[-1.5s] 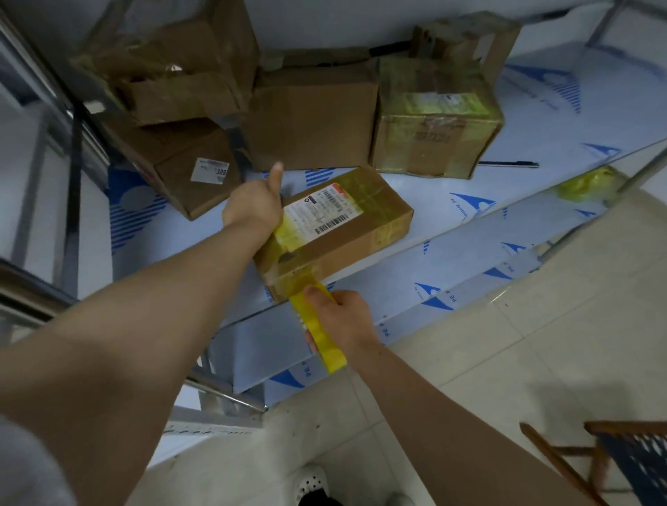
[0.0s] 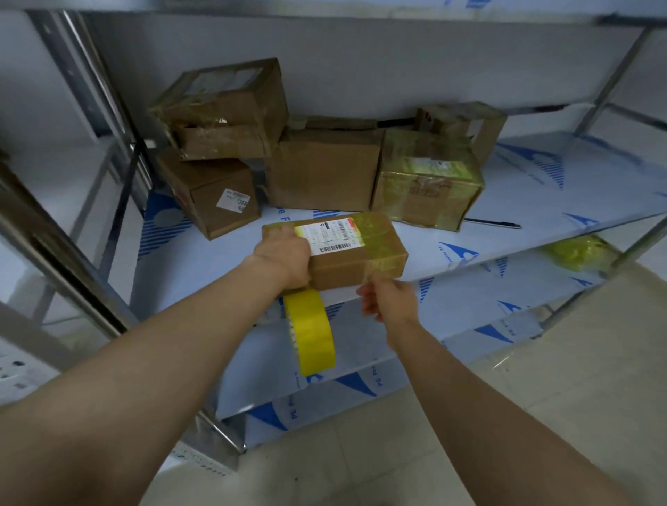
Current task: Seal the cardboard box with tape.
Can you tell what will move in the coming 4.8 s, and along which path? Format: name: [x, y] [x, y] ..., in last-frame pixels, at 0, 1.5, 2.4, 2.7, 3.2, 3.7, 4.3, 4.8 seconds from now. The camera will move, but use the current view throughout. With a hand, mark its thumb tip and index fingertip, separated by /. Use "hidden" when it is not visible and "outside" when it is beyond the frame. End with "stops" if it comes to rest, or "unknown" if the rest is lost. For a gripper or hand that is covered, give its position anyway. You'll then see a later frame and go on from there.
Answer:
flat cardboard box with white and yellow label: [339, 248] [363, 247] [348, 249] [347, 249] [350, 241] [345, 247] [353, 253] [353, 253]
yellow tape roll: [310, 332] [310, 332] [310, 332] [310, 332] [308, 338] [313, 360] [313, 353] [311, 354]
slim metal utility knife: [492, 223] [491, 236] [384, 224] [322, 207] [295, 211] [293, 216] [324, 253] [325, 285]
left hand: [305, 271]/[302, 244] [315, 266]/[307, 250] [303, 276]/[298, 254] [302, 279]/[293, 257] [306, 287]/[261, 299] [306, 304]/[299, 312] [299, 296]/[294, 309] [294, 306]/[299, 306]
right hand: [369, 276]/[357, 296] [501, 251]/[498, 251] [382, 230]/[379, 252] [304, 238]/[314, 233] [284, 272]/[294, 244] [288, 277]/[291, 245] [333, 250]/[325, 254] [345, 269]/[338, 271]

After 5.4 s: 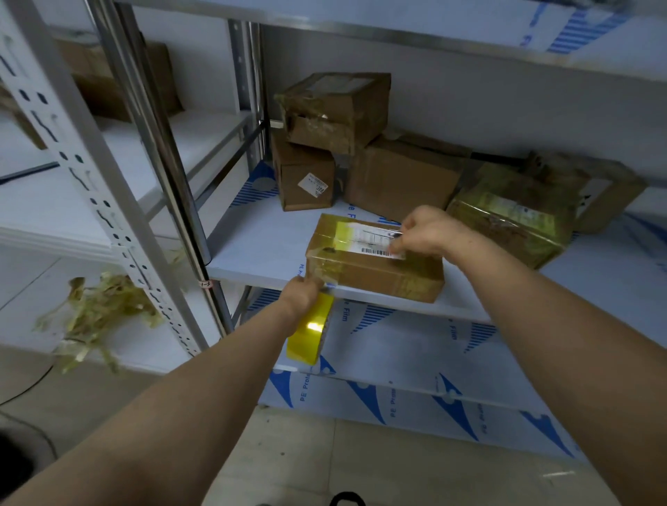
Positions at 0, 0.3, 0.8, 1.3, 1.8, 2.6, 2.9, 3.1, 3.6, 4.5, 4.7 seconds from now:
yellow tape roll: [310, 329] [310, 329] [283, 357] [290, 348] [291, 347] [288, 345] [322, 338] [356, 342] [387, 338] [363, 333] [354, 326]
slim metal utility knife: [388, 237] [326, 238] [321, 242] [311, 250] [310, 245] [322, 236] [398, 234] [458, 258] [460, 283] [464, 291] [464, 291]
left hand: [323, 275]/[315, 286] [320, 276]/[316, 288] [296, 306]/[292, 309] [299, 297]/[296, 304] [300, 301]/[296, 305] [303, 301]/[299, 303] [343, 296]/[339, 296] [382, 302]/[377, 304] [411, 307]/[411, 302] [389, 295]/[379, 283] [382, 290]/[369, 273]
right hand: [383, 250]/[396, 244] [323, 258]/[329, 242] [318, 260]/[328, 245] [322, 272]/[335, 239] [325, 270]/[338, 237] [341, 262]/[341, 236] [399, 251]/[396, 249] [459, 261]/[452, 278] [474, 294]/[477, 281] [399, 279]/[398, 282] [384, 271]/[380, 277]

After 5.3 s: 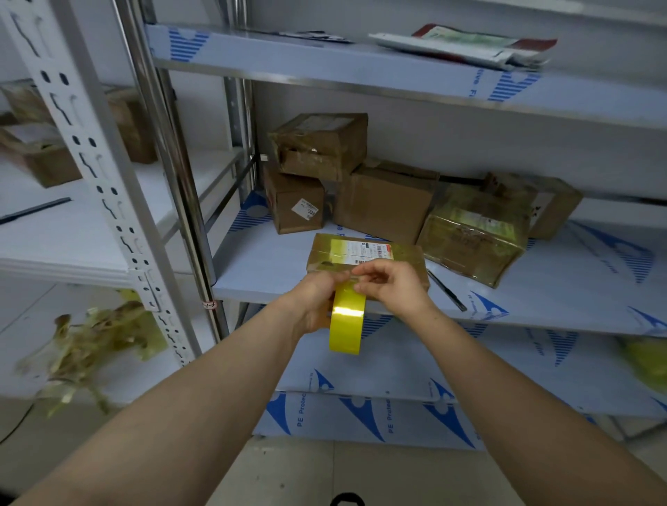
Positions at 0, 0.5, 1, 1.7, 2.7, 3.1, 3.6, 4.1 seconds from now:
flat cardboard box with white and yellow label: [365, 258] [365, 258] [365, 258] [365, 258] [353, 253] [378, 227] [542, 250] outside
yellow tape roll: [347, 317] [353, 321] [332, 302] [276, 262] [249, 255] stops
left hand: [351, 274]/[359, 277] [355, 299]/[367, 281] [337, 265]/[333, 265] [284, 241]/[262, 213] [298, 244]/[295, 234] [339, 209]/[322, 216] [501, 225]/[485, 223] outside
right hand: [355, 287]/[352, 273] [360, 273]/[359, 275] [338, 261]/[333, 260] [268, 279]/[274, 268] [405, 265]/[418, 252] [432, 255]/[443, 267] [599, 292]/[608, 301] outside

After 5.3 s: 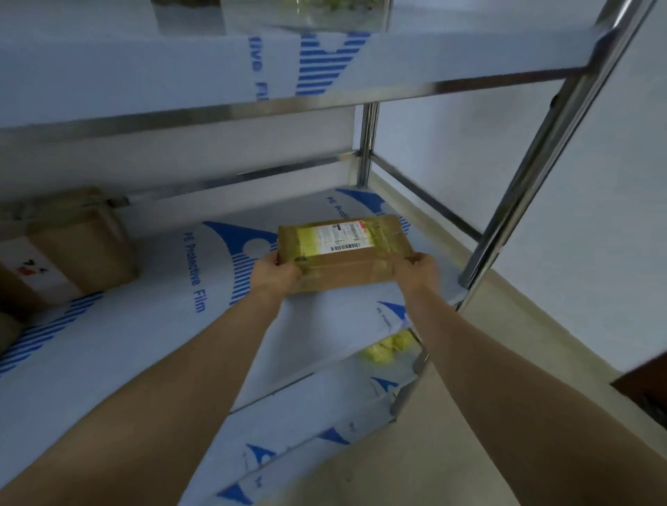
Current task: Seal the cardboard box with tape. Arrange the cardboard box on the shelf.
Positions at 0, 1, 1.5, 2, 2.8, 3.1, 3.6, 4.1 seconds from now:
flat cardboard box with white and yellow label: [344, 251] [347, 209] [345, 203] [332, 202] stops
left hand: [302, 269]/[300, 258] [325, 231]/[331, 223] [319, 235]/[290, 220] [183, 392]/[143, 371] unknown
right hand: [394, 254]/[400, 258] [380, 214]/[375, 199] [335, 235]/[328, 229] [215, 351]/[199, 333] outside outside outside outside

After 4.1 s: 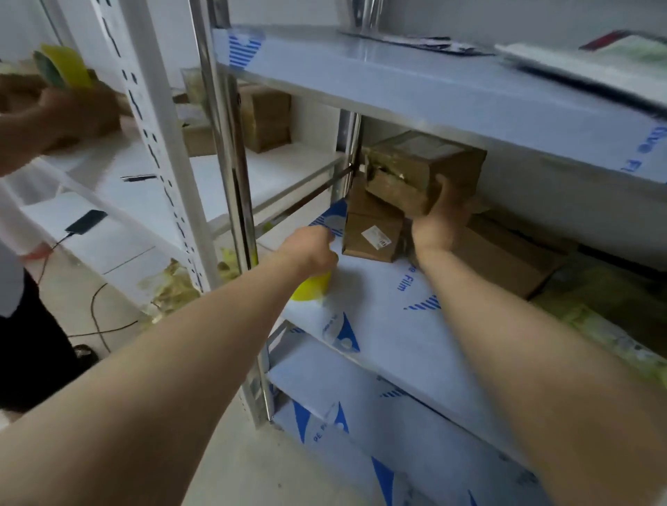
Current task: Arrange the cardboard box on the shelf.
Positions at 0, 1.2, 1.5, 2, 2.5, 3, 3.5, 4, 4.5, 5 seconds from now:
worn cardboard box with clear tape and loose flaps: [422, 173] [413, 264] [412, 316] [407, 334] [397, 323] [404, 340] [415, 313] [429, 325] [437, 344] [401, 309]
left hand: [327, 252]/[327, 237] [333, 241]/[342, 241] [366, 272]/[355, 273] [367, 283]/[339, 281] [398, 275]/[365, 248] [390, 285]/[375, 255] [386, 280]/[392, 306] [376, 262]/[379, 275] [369, 257]/[365, 260] [353, 253]/[350, 266]
right hand: [426, 201]/[442, 176] [425, 309]/[459, 291] [430, 354]/[467, 348] [435, 374]/[461, 369] [410, 338]/[419, 313] [423, 348]/[433, 330] [455, 358]/[430, 343] [494, 370]/[437, 355] [514, 423]/[446, 387] [376, 388]/[459, 297]

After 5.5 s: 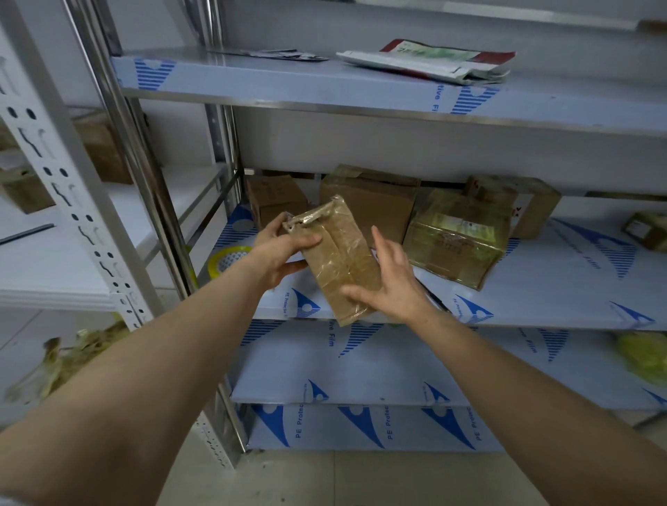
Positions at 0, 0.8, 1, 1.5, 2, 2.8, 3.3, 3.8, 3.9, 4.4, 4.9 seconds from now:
worn cardboard box with clear tape and loose flaps: [339, 261] [336, 272] [338, 272] [345, 272] [348, 272] [345, 293] [342, 297] [352, 306] [353, 306] [334, 292] [343, 273]
left hand: [322, 241]/[290, 219] [337, 234]/[305, 190] [337, 231]/[315, 204] [351, 223]/[335, 194] [352, 223]/[335, 194] [337, 244]/[312, 221] [338, 234]/[330, 237] [345, 225]/[329, 232] [347, 224]/[329, 231] [356, 213]/[340, 229] [326, 222]/[317, 211]
right hand: [339, 289]/[375, 222] [348, 243]/[346, 195] [351, 246]/[349, 200] [355, 241]/[376, 201] [352, 234]/[381, 191] [340, 261]/[353, 221] [348, 258]/[357, 238] [346, 244]/[355, 247] [348, 239]/[356, 237] [348, 225]/[353, 241] [327, 212]/[329, 224]

